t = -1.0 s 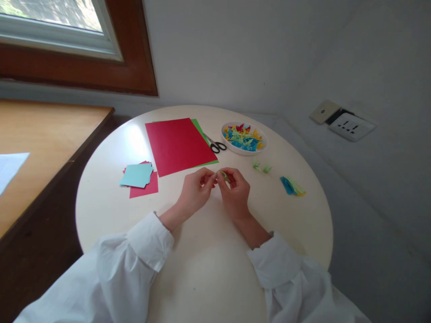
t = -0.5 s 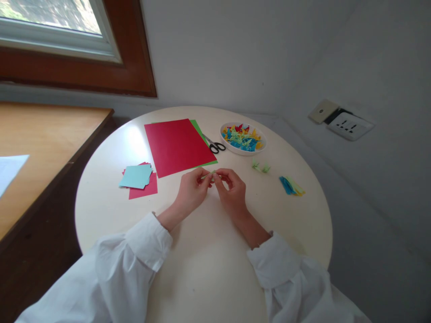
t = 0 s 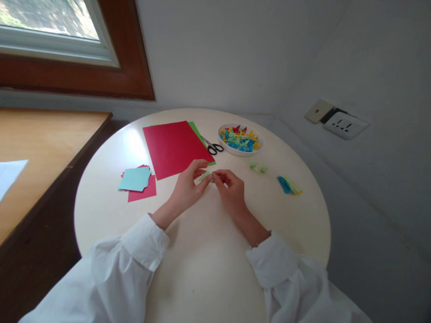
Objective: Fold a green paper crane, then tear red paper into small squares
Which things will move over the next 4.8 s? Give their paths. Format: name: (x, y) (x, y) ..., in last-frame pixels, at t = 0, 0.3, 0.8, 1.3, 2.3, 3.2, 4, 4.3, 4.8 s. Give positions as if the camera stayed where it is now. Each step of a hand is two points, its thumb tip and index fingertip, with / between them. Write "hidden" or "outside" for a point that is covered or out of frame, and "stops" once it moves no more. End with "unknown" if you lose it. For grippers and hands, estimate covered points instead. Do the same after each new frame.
left hand: (213, 176)/(210, 166) (210, 174)/(209, 175) (204, 173)/(207, 176) (210, 177)/(210, 178) (210, 174)/(207, 177) (207, 174)/(205, 176) (207, 174)/(203, 178) (207, 176)/(207, 178) (206, 177)/(203, 180)

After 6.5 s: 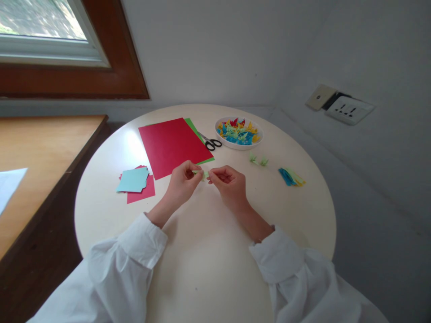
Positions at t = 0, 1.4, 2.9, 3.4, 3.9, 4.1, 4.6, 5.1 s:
small light green origami paper: (203, 174) (204, 173) (207, 172) (209, 169) (209, 169) (209, 169) (208, 169) (208, 166)
left hand: (204, 172)/(199, 175) (203, 171)/(198, 175) (206, 171)/(204, 174) (209, 176)/(205, 176) (211, 173)/(201, 166) stops
right hand: (208, 173)/(211, 175) (211, 170)/(211, 175) (211, 171)/(211, 174) (211, 171)/(211, 172) (212, 171)/(210, 172) (212, 173)/(209, 174) (211, 173)/(204, 169) (214, 173)/(201, 167)

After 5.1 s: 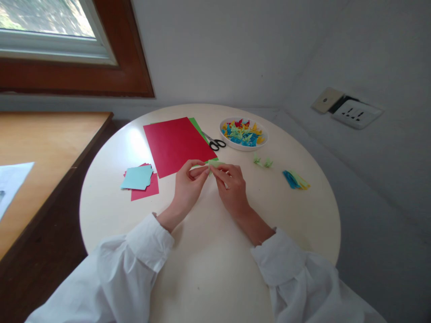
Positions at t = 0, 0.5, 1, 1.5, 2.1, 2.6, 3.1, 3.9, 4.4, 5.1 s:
small light green origami paper: (213, 166) (217, 167) (214, 169) (213, 171) (209, 172) (211, 171) (210, 172) (210, 176) (213, 174) (216, 174)
left hand: (212, 170)/(204, 166) (212, 171)/(204, 166) (218, 173)/(211, 168) (217, 173)/(212, 171) (218, 174)/(218, 175) (215, 170)/(214, 173) (213, 168)/(211, 174) (213, 170)/(208, 179) (216, 174)/(210, 179) (214, 178)/(212, 183)
right hand: (218, 173)/(206, 167) (217, 170)/(221, 165) (217, 173)/(217, 174) (215, 177)/(215, 178) (214, 177)/(214, 178) (211, 174)/(216, 174) (213, 172)/(212, 176) (212, 172)/(216, 184) (216, 169)/(218, 182) (217, 169)/(217, 173)

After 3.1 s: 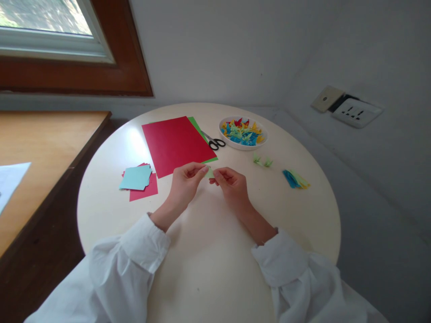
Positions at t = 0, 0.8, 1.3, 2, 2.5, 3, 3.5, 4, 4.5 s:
left hand: (212, 168)/(210, 174) (212, 170)/(207, 179) (216, 174)/(210, 179) (213, 178)/(212, 183) (209, 172)/(207, 180) (215, 179)/(217, 177) (210, 171)/(210, 173) (208, 176)/(212, 177) (209, 174)/(211, 176)
right hand: (213, 171)/(212, 176) (212, 172)/(216, 184) (216, 168)/(218, 182) (216, 169)/(216, 173) (222, 165)/(223, 171) (217, 168)/(217, 172) (211, 174)/(213, 167) (214, 176)/(215, 173) (214, 172)/(214, 172)

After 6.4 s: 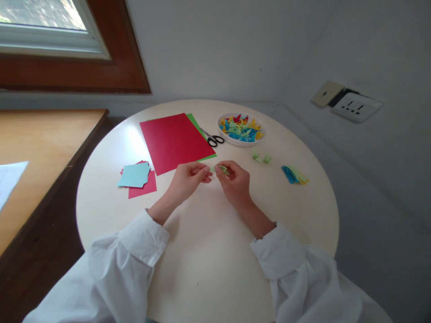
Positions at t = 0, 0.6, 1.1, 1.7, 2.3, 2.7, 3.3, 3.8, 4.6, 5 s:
small light green origami paper: (217, 170) (217, 170) (216, 170) (216, 170) (217, 171) (218, 170) (214, 171) (204, 167) stops

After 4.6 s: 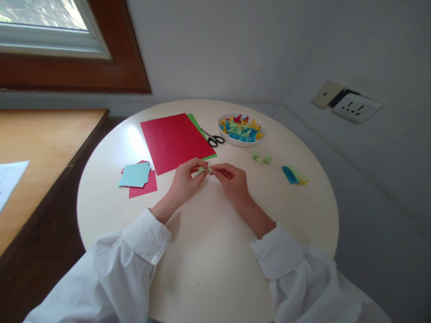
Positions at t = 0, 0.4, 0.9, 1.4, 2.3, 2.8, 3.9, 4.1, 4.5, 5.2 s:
right hand: (213, 170)/(209, 169) (212, 168)/(209, 167) (211, 170)/(212, 170) (211, 171)/(212, 171) (211, 169)/(217, 166) (213, 166)/(219, 167) (214, 166)/(221, 167) (214, 168)/(219, 169) (212, 169)/(215, 167) (215, 168)/(215, 165)

